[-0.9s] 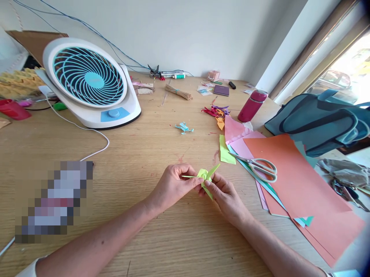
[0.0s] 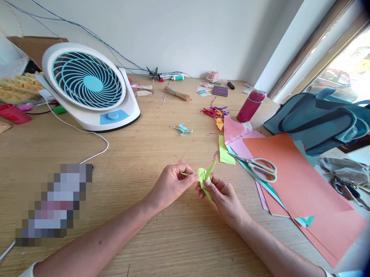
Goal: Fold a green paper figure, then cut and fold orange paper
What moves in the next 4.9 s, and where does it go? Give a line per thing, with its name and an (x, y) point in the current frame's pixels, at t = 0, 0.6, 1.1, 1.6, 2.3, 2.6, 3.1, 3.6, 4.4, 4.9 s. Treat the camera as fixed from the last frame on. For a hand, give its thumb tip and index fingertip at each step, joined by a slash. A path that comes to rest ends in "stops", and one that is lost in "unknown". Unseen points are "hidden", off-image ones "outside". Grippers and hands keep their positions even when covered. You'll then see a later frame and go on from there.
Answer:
left hand: (200, 176)/(197, 184) (197, 182)/(199, 184) (198, 181)/(201, 183) (199, 182)/(201, 186) (198, 186)/(199, 189) (199, 183)/(201, 188) (197, 185)/(197, 188) (196, 181)/(196, 184) (201, 183)/(201, 184) (200, 180)/(200, 182)
right hand: (205, 180)/(199, 187) (200, 184)/(200, 189) (202, 182)/(201, 188) (202, 183)/(202, 188) (200, 187)/(203, 192) (204, 184)/(204, 188) (203, 186)/(204, 191) (203, 181)/(202, 186) stops

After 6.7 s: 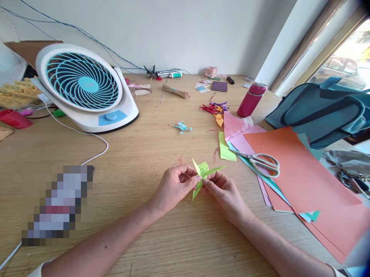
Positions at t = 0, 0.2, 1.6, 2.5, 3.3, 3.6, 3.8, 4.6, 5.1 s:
green origami figure: (202, 172) (201, 173) (201, 175) (201, 177) (200, 176) (200, 176) (200, 176) (206, 190) (201, 180)
left hand: (201, 177)/(200, 182) (198, 176)/(196, 183) (199, 178)/(195, 183) (202, 176)/(197, 183) (200, 176)/(194, 182) (199, 174)/(194, 182) (197, 174)/(193, 182) (208, 187)/(207, 176) (201, 175)/(196, 176)
right hand: (203, 179)/(205, 183) (202, 180)/(203, 184) (202, 182)/(203, 183) (204, 179)/(203, 185) (202, 181)/(202, 182) (203, 181)/(203, 182) (203, 180)/(203, 183) (205, 183)/(199, 194) (207, 177)/(203, 183)

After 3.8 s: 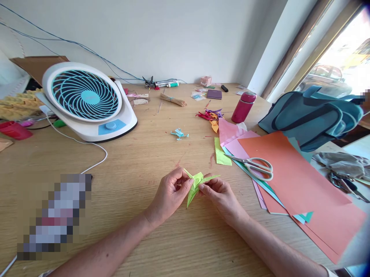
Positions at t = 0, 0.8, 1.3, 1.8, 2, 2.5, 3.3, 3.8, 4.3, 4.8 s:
green origami figure: (197, 182) (202, 194) (197, 185) (197, 184) (197, 184) (197, 183) (197, 182) (191, 174) (192, 174) (187, 172)
left hand: (194, 180)/(189, 188) (203, 192)/(203, 181) (197, 181)/(192, 181) (198, 183)/(194, 182) (198, 184)/(194, 183) (201, 186)/(197, 187) (201, 185)/(195, 186) (195, 176)/(190, 178) (193, 174)/(191, 178) (192, 183)/(199, 170)
right hand: (199, 185)/(199, 188) (201, 188)/(196, 199) (202, 182)/(200, 188) (200, 183)/(202, 185) (200, 183)/(202, 185) (200, 183)/(200, 185) (199, 183)/(201, 184) (193, 191)/(195, 193) (198, 188)/(195, 189) (199, 185)/(200, 182)

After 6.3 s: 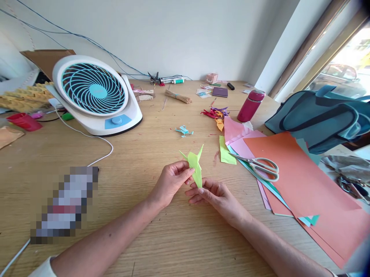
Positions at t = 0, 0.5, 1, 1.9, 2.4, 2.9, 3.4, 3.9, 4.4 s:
left hand: (197, 169)/(194, 175) (202, 175)/(197, 178) (199, 176)/(194, 182) (201, 180)/(197, 185) (201, 181)/(196, 186) (200, 179)/(196, 182) stops
right hand: (199, 188)/(191, 189) (199, 185)/(198, 195) (198, 185)/(200, 193) (196, 187)/(203, 194) (196, 188)/(202, 192) (196, 185)/(201, 188) stops

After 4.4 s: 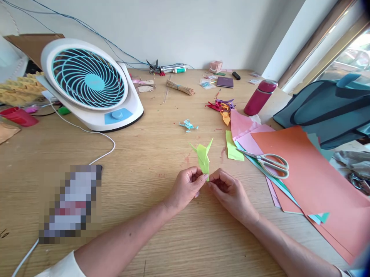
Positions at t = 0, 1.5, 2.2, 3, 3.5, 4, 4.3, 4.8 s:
green origami figure: (203, 158) (199, 159) (205, 158) (219, 161) (209, 161) (213, 162) stops
left hand: (209, 174)/(203, 182) (211, 174)/(207, 182) (213, 176)/(210, 181) (210, 178)/(210, 181) (211, 182)/(210, 183) (212, 181)/(211, 185) (207, 183)/(207, 187) (209, 184)/(211, 188)
right hand: (210, 183)/(210, 186) (208, 180)/(208, 186) (209, 178)/(212, 186) (210, 181)/(215, 187) (213, 177)/(215, 181) stops

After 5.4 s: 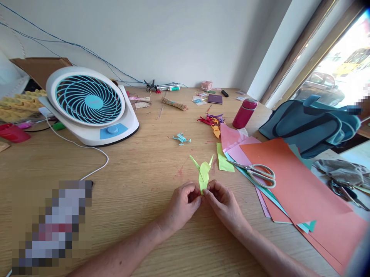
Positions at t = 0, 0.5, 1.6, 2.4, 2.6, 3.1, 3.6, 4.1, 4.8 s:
green origami figure: (203, 174) (202, 175) (197, 173) (193, 174) (194, 175) (195, 175) (194, 175) (202, 183) (200, 188)
left hand: (202, 197)/(200, 201) (204, 195)/(200, 202) (201, 188)/(196, 193) (201, 191)/(198, 196) (203, 190)/(199, 196) (203, 191)/(200, 195) (203, 190)/(198, 196) (204, 198)/(201, 204) (201, 187)/(199, 193)

